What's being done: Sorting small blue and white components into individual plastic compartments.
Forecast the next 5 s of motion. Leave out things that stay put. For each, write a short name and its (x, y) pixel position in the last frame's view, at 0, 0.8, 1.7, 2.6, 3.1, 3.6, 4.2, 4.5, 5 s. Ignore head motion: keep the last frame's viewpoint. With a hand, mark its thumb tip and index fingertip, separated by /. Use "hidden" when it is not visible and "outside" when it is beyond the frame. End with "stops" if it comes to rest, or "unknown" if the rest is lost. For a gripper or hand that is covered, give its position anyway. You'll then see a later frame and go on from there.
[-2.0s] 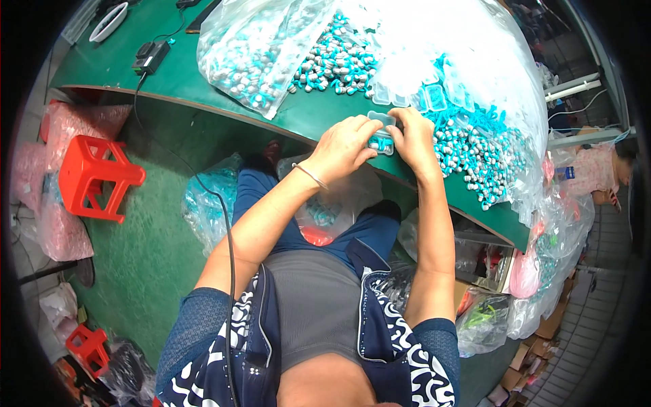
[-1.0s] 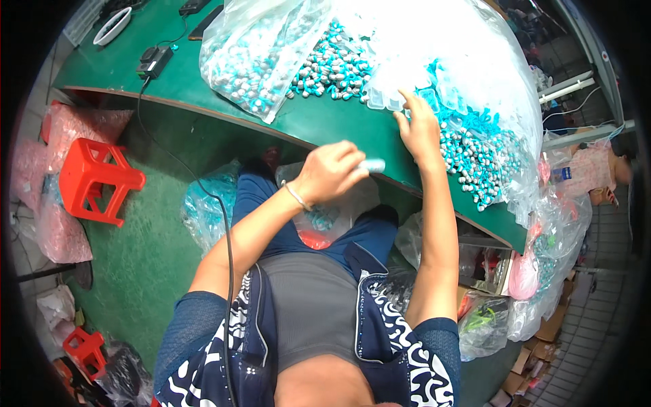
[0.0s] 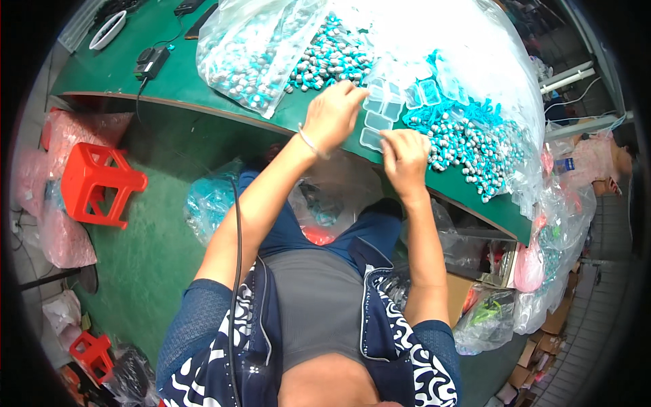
coiled blue cord: hidden (410, 118) (403, 129) (378, 140) (374, 140) (373, 137) (372, 137) (372, 137) (377, 139)
left hand: (357, 103)/(366, 97) (360, 101)/(360, 96) (357, 116)/(355, 110) (370, 143)/(374, 108) (369, 154)/(370, 128) (370, 153)/(371, 128) (371, 153)/(370, 128) (369, 151)/(372, 125) (348, 121)/(355, 117)
right hand: (383, 143)/(382, 135) (408, 133)/(410, 132) (406, 138)/(408, 130) (391, 146)/(392, 134) (389, 143)/(390, 135) (382, 144)/(385, 137) (378, 143)/(383, 136) (378, 143)/(382, 135) (412, 156)/(416, 149)

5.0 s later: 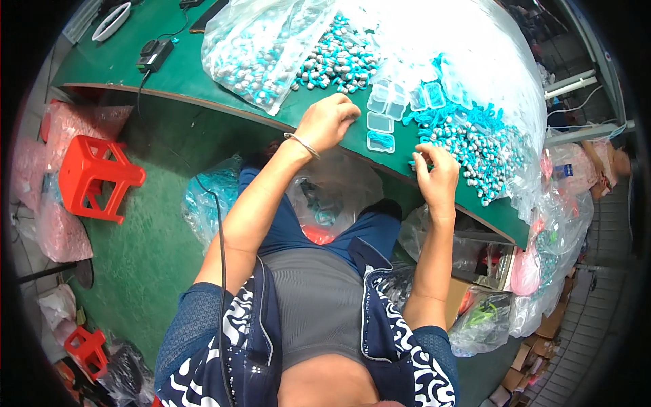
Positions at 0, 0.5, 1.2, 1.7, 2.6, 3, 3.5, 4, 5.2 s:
blue and grey earplug: (353, 118) (352, 123) (353, 124) (374, 141) (371, 143) (374, 142) hidden hidden hidden
blue and grey earplug: (418, 153) (410, 163) (408, 154) (395, 146) (383, 145) (382, 141) hidden hidden hidden
left hand: (350, 120)/(357, 116) (345, 126)/(346, 120) (348, 127)/(348, 121) (373, 145)/(375, 140) (368, 141)/(371, 129) (367, 136)/(370, 132) (370, 153)/(372, 138) (369, 151)/(373, 137) (359, 164)/(366, 138)
right hand: (414, 156)/(418, 149) (410, 167)/(415, 160) (407, 161)/(411, 155) (398, 152)/(400, 145) (385, 151)/(384, 139) (385, 151)/(384, 139) (395, 140)/(394, 125) (389, 126)/(393, 116) (385, 154)/(390, 140)

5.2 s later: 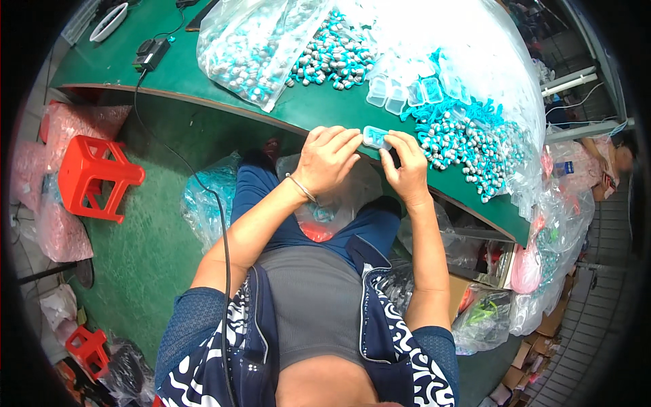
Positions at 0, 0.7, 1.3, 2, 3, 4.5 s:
clear hinged plastic case: (376, 138) (373, 152) (353, 196) hidden hidden hidden
clear hinged plastic case: (397, 99) (397, 99) (398, 100) (374, 123) stops
coiled blue cord: hidden hidden hidden hidden (405, 116) (371, 129)
left hand: (356, 161)/(363, 134) (365, 159)/(369, 141) (348, 201)/(347, 190) (334, 213)/(337, 207) (360, 138)/(367, 126) (367, 142)/(370, 121)
right hand: (383, 150)/(388, 137) (373, 158)/(380, 145) (396, 121)/(405, 102) (366, 143)/(374, 122) (413, 121)/(409, 111) (383, 136)/(386, 132)

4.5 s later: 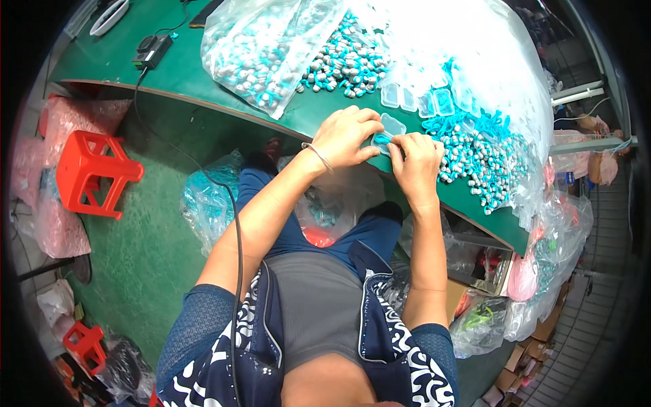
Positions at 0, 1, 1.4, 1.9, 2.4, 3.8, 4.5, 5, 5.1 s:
blue and grey earplug: hidden hidden (355, 114) (351, 114) (354, 117) (381, 145) (383, 145) hidden hidden
blue and grey earplug: hidden hidden (437, 166) (427, 159) (411, 156) (391, 149) (392, 147) hidden hidden
left hand: (376, 152)/(380, 130) (345, 97)/(347, 91) (353, 115)/(358, 108) (349, 118)/(351, 112) (350, 121)/(352, 114) (377, 143)/(379, 139) (377, 149)/(385, 132) stops
right hand: (392, 146)/(395, 142) (447, 155)/(448, 151) (436, 170)/(439, 166) (426, 162)/(432, 158) (411, 159)/(414, 153) (393, 154)/(394, 150) (394, 153)/(398, 146) (400, 131)/(404, 121) (403, 132)/(405, 122)

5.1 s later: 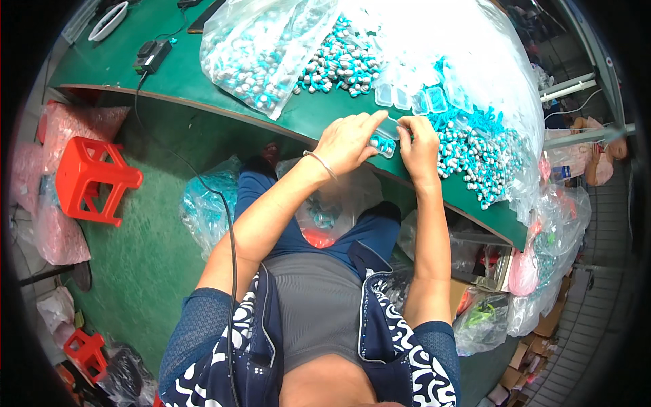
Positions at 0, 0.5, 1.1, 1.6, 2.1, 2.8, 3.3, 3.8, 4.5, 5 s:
clear hinged plastic case: (386, 137) (383, 146) (372, 193) hidden hidden hidden hidden hidden hidden hidden
clear hinged plastic case: (392, 97) (392, 97) (388, 92) (387, 112) (375, 134) stops
coiled blue cord: hidden hidden hidden hidden hidden hidden (433, 118) (431, 132) (365, 136) (368, 144)
left hand: (375, 150)/(380, 126) (376, 151)/(373, 140) (366, 199)/(359, 189) (332, 211)/(327, 208) (350, 208)/(352, 202) (364, 127)/(362, 118) (364, 132)/(363, 122) (364, 132)/(364, 124) (362, 128)/(363, 124) (364, 139)/(364, 124)
right hand: (397, 130)/(400, 120) (379, 153)/(383, 139) (388, 95)/(392, 74) (387, 134)/(387, 122) (385, 151)/(384, 139) (432, 131)/(433, 124) (433, 126)/(439, 114) (429, 139)/(432, 129) (373, 149)/(368, 140) (375, 151)/(377, 140)

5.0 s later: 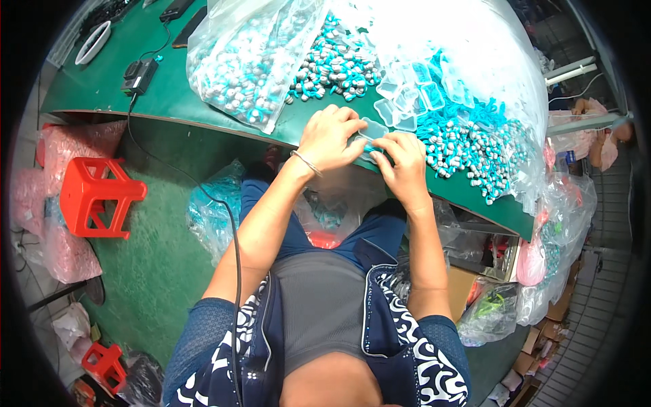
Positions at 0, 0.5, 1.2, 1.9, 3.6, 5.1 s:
clear hinged plastic case: (370, 139) (369, 141) (370, 141) (370, 141) (372, 141) (358, 207)
blue and grey earplug: hidden hidden hidden (340, 119) (363, 148) hidden
blue and grey earplug: hidden hidden hidden (418, 157) (377, 154) hidden
left hand: (363, 143)/(362, 127) (365, 160)/(364, 131) (346, 100)/(346, 90) (337, 121)/(339, 113) (359, 157)/(366, 136) (353, 213)/(349, 203)
right hand: (375, 155)/(376, 143) (369, 150)/(374, 145) (406, 155)/(407, 152) (421, 161)/(424, 153) (386, 149)/(387, 142) (399, 147)/(412, 109)

